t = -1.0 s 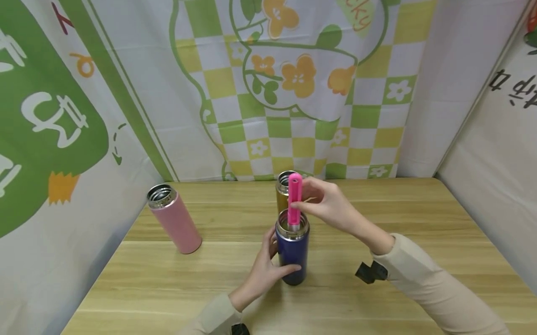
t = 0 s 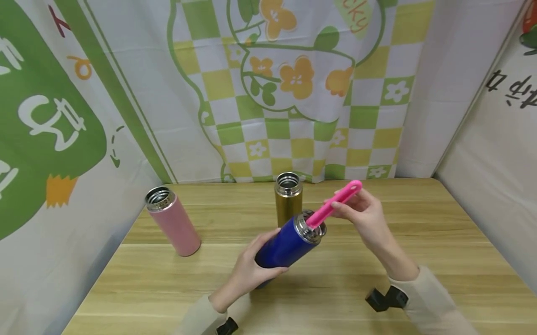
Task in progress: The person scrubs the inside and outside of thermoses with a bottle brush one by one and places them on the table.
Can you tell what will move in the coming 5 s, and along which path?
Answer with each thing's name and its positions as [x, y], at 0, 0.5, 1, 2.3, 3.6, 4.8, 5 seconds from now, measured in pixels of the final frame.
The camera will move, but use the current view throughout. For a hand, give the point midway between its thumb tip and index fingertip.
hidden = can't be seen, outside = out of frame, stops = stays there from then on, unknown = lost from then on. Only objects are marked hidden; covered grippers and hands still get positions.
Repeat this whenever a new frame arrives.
blue thermos: [284, 249] [279, 253] [271, 258] [271, 258] [279, 255] [275, 259] [273, 259]
pink-handled sponge bottle brush: [310, 225] [316, 228] [332, 227] [330, 228] [318, 234] [345, 225] [350, 223]
left hand: [275, 248] [269, 254] [261, 260] [261, 262] [268, 259] [265, 263] [264, 263]
right hand: [325, 199] [344, 201] [369, 197] [364, 200] [349, 210] [384, 197] [388, 196]

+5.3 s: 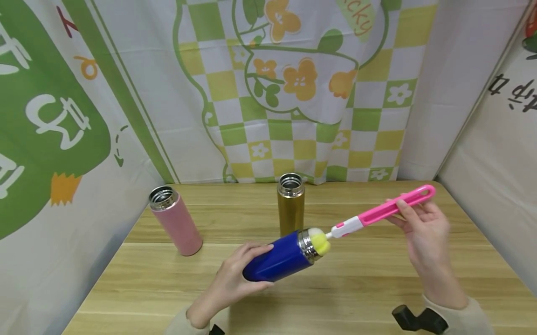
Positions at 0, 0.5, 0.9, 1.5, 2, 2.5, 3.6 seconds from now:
pink-handled sponge bottle brush: [352, 224] [344, 225] [340, 226] [326, 233] [314, 239] [319, 235] [340, 225]
right hand: [390, 197] [380, 199] [376, 199] [355, 209] [333, 221] [351, 209] [378, 195]

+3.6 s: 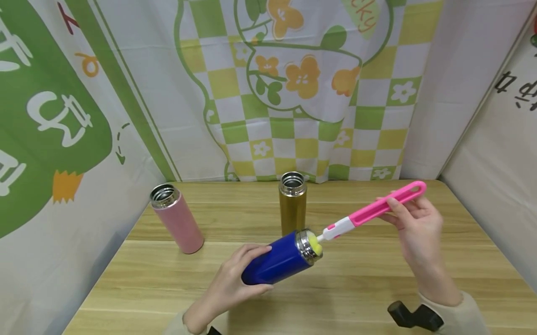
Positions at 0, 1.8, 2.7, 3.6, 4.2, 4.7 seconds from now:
blue thermos: [273, 262] [257, 265] [251, 252] [260, 257] [264, 260] [263, 260]
pink-handled sponge bottle brush: [342, 225] hidden [387, 224] [381, 218] [376, 201] [375, 201]
left hand: [264, 265] [252, 267] [244, 256] [255, 259] [263, 264] [262, 261]

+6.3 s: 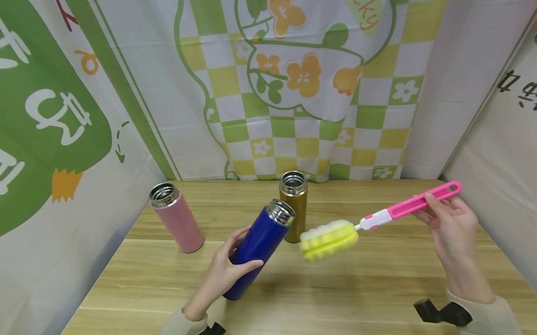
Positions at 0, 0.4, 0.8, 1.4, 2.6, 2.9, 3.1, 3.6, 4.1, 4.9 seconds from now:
blue thermos: [258, 247] [260, 250] [268, 253] [279, 253] [279, 245] [278, 241] [278, 238] [280, 243] [281, 249] [275, 253]
pink-handled sponge bottle brush: [380, 218] [380, 215] [381, 214] [366, 199] [351, 219] [344, 234] [339, 242] [339, 225] [353, 192] [355, 179]
left hand: [249, 243] [249, 237] [252, 236] [260, 235] [259, 227] [259, 224] [258, 222] [262, 226] [263, 230] [262, 234]
right hand: [416, 193] [418, 196] [418, 197] [405, 187] [380, 191] [366, 195] [356, 199] [359, 183] [382, 156] [391, 149]

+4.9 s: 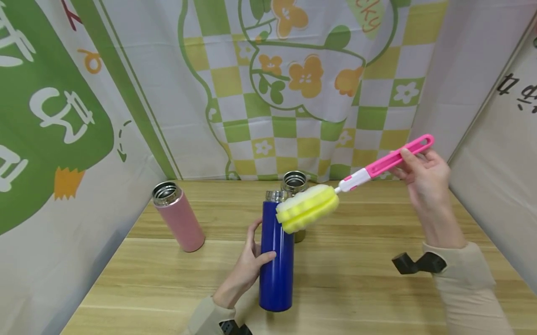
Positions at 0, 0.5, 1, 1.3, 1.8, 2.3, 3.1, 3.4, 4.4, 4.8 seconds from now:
blue thermos: [277, 252] [276, 254] [278, 265] [279, 261] [280, 258] [279, 250] [277, 243] [278, 247] [275, 256] [274, 253]
pink-handled sponge bottle brush: [357, 179] [358, 179] [356, 184] [362, 182] [362, 182] [351, 204] [340, 236] [346, 222] [360, 188] [372, 184]
left hand: [264, 233] [265, 234] [269, 235] [268, 234] [263, 227] [259, 219] [258, 216] [258, 218] [263, 229] [258, 226]
right hand: [393, 149] [394, 150] [392, 151] [397, 151] [397, 152] [378, 168] [353, 189] [364, 179] [393, 160] [407, 160]

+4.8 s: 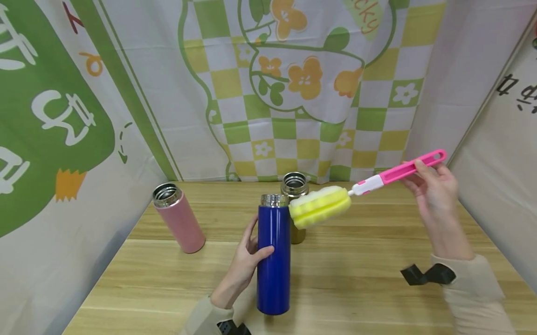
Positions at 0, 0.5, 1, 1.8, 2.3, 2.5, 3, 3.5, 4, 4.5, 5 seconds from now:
blue thermos: [274, 254] [270, 256] [274, 256] [276, 259] [277, 253] [276, 249] [275, 243] [276, 248] [275, 254] [274, 259] [271, 259]
pink-handled sponge bottle brush: [371, 184] [373, 188] [375, 189] [369, 185] [358, 199] [353, 209] [345, 235] [348, 223] [354, 202] [356, 195] [364, 190]
right hand: [406, 161] [408, 164] [410, 164] [406, 163] [390, 171] [381, 177] [362, 191] [369, 183] [382, 170] [387, 167] [399, 166]

